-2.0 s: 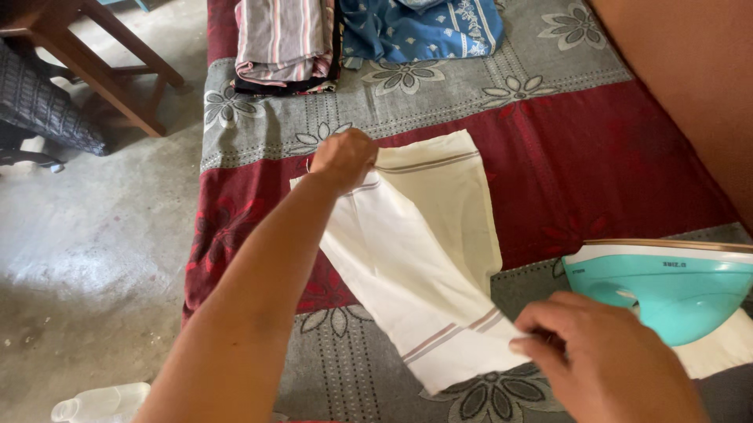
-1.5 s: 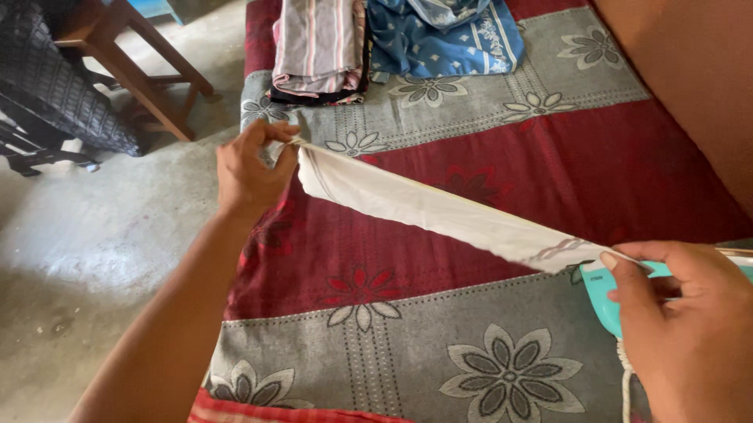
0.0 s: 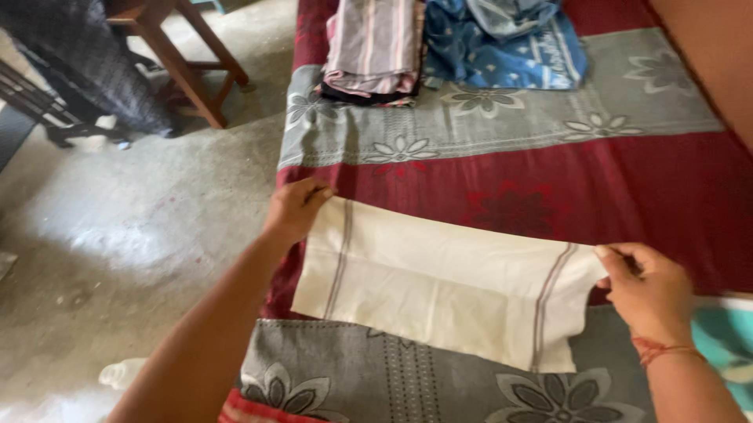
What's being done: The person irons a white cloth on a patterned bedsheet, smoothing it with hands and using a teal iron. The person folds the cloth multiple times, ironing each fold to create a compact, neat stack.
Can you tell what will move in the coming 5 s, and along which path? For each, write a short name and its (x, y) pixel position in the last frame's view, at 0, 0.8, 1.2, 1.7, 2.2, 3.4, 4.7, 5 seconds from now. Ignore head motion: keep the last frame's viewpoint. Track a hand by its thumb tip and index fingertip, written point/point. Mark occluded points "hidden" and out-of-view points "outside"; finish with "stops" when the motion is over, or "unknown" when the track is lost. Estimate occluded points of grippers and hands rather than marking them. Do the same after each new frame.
white cloth with striped borders: (441, 282) (444, 258) (450, 263) stops
left hand: (331, 189)/(330, 186) (351, 203)/(324, 180) (343, 265)/(311, 226) (324, 272)/(325, 239) (327, 276)/(326, 270) (324, 277)/(323, 271) (323, 279)/(323, 272) (324, 288)/(324, 281)
right hand: (607, 248)/(607, 250) (527, 284)/(538, 246) (516, 342)/(518, 289) (551, 346)/(530, 313) (543, 318)/(594, 300) (560, 322)/(567, 326) (566, 319)/(593, 322) (593, 326)/(621, 314)

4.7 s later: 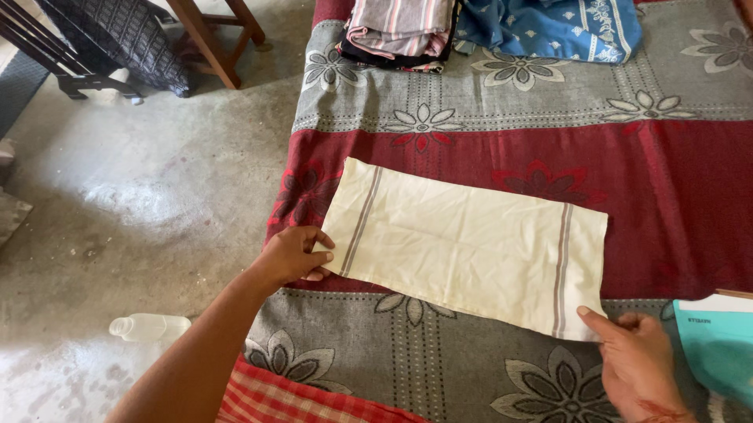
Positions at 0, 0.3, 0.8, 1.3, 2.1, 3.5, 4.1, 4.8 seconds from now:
white cloth with striped borders: (459, 247) (462, 249) (469, 314) (466, 306) (462, 301) (463, 301) (474, 309) (468, 312)
left hand: (330, 257)/(330, 249) (330, 266)/(331, 259) (322, 338)/(325, 326) (347, 214)/(339, 197) (348, 217)/(345, 204) (404, 262)/(392, 222) (393, 301)/(380, 260) (482, 353)/(473, 304)
right hand: (586, 312)/(614, 317) (615, 322)/(648, 310) (617, 393)/(648, 371) (598, 269)/(601, 248) (599, 261)/(603, 257) (517, 314)/(539, 263) (531, 381)/(547, 316) (544, 361)/(555, 306)

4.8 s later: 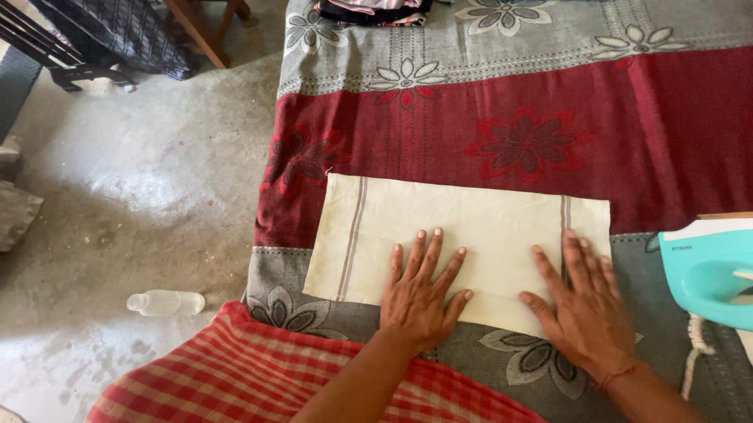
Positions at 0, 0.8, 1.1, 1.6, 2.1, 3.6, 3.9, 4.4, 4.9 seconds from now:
teal clothes iron: (713, 270) (713, 270) (713, 270) (726, 225) (565, 323) (590, 316) (588, 252) (539, 282) (512, 285)
left hand: (467, 293)/(458, 249) (468, 295)/(458, 248) (466, 294)/(456, 248) (468, 295)/(457, 249) (468, 298)/(458, 249) (467, 298)/(458, 250) (469, 298)/(458, 250) (460, 294)/(453, 252) (390, 266)/(379, 234)
right hand: (527, 296)/(537, 244) (609, 323)/(618, 308) (696, 313)/(747, 328) (718, 282)/(719, 298) (590, 328)/(592, 342) (608, 312)/(619, 340) (596, 231)/(592, 262) (544, 265)/(542, 288) (509, 273)/(509, 294)

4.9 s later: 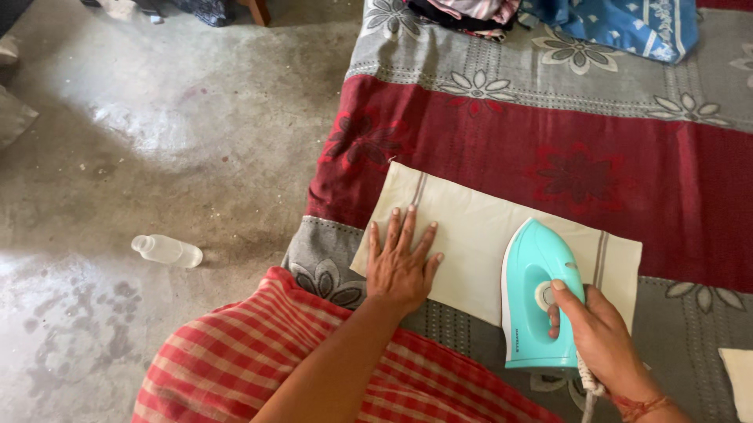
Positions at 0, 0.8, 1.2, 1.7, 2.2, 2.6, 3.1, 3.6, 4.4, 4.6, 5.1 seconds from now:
teal clothes iron: (541, 295) (442, 283) (408, 277) (367, 277) (466, 287) (504, 263) (454, 239) (397, 215) (420, 233) (457, 244) (538, 263)
left hand: (439, 253)/(431, 221) (329, 149)/(357, 143) (287, 139)/(342, 132) (290, 137)/(344, 132) (411, 214)/(406, 188) (419, 245)/(414, 209) (397, 219)/(393, 195) (320, 174)/(334, 156) (367, 174)/(382, 164) (418, 209)/(416, 191) (440, 233)/(431, 197)
right hand: (559, 282)/(548, 302) (436, 268)/(451, 291) (397, 265)/(423, 288) (348, 264)/(374, 279) (479, 269)/(471, 293) (527, 232)/(508, 266) (471, 207)/(456, 240) (408, 186)/(400, 216) (414, 206)/(432, 237) (454, 221)/(470, 253) (551, 238)/(560, 271)

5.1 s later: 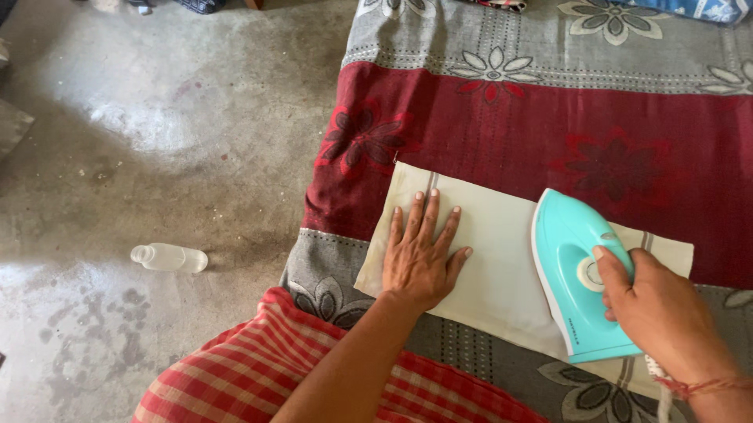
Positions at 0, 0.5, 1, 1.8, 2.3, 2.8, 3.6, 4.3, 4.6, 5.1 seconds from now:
teal clothes iron: (584, 276) (653, 291) (654, 329) (587, 359) (690, 330) (716, 286) (718, 412) outside outside outside
left hand: (468, 249)/(455, 207) (470, 249)/(458, 207) (468, 245)/(456, 203) (491, 252)/(487, 213) (537, 301)/(538, 256) (537, 298)/(537, 253) (560, 320)/(550, 267) outside outside (550, 316)/(562, 291)
right hand: (602, 253)/(612, 289) (677, 270)/(683, 302) (684, 313)/(678, 346) (587, 353)/(616, 369) (706, 308)/(717, 336) (741, 252)/(733, 296) (731, 386)/(721, 419) outside outside (749, 384)/outside

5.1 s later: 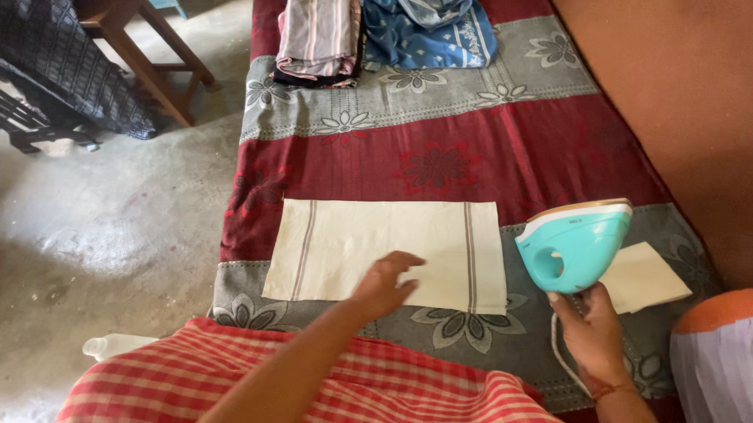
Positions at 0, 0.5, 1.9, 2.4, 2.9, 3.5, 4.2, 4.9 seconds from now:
white cloth with striped borders: (387, 253) (387, 253) (381, 256) (382, 257) (382, 257) (385, 237) (393, 228) (393, 228)
teal clothes iron: (574, 246) (568, 261) stops
left hand: (414, 284)/(421, 265) (290, 280)/(278, 263) (279, 289)/(287, 279) (283, 272)/(284, 268) (285, 261)/(282, 256) (284, 234)/(280, 228) (292, 206)/(284, 203) (292, 204)/(282, 203)
right hand: (552, 294)/(566, 280) (508, 325)/(527, 331) (455, 307)/(439, 292) (431, 320)/(428, 290) (419, 317)/(419, 290) (469, 277)/(468, 266) (485, 220)/(487, 216) (489, 219)/(489, 215)

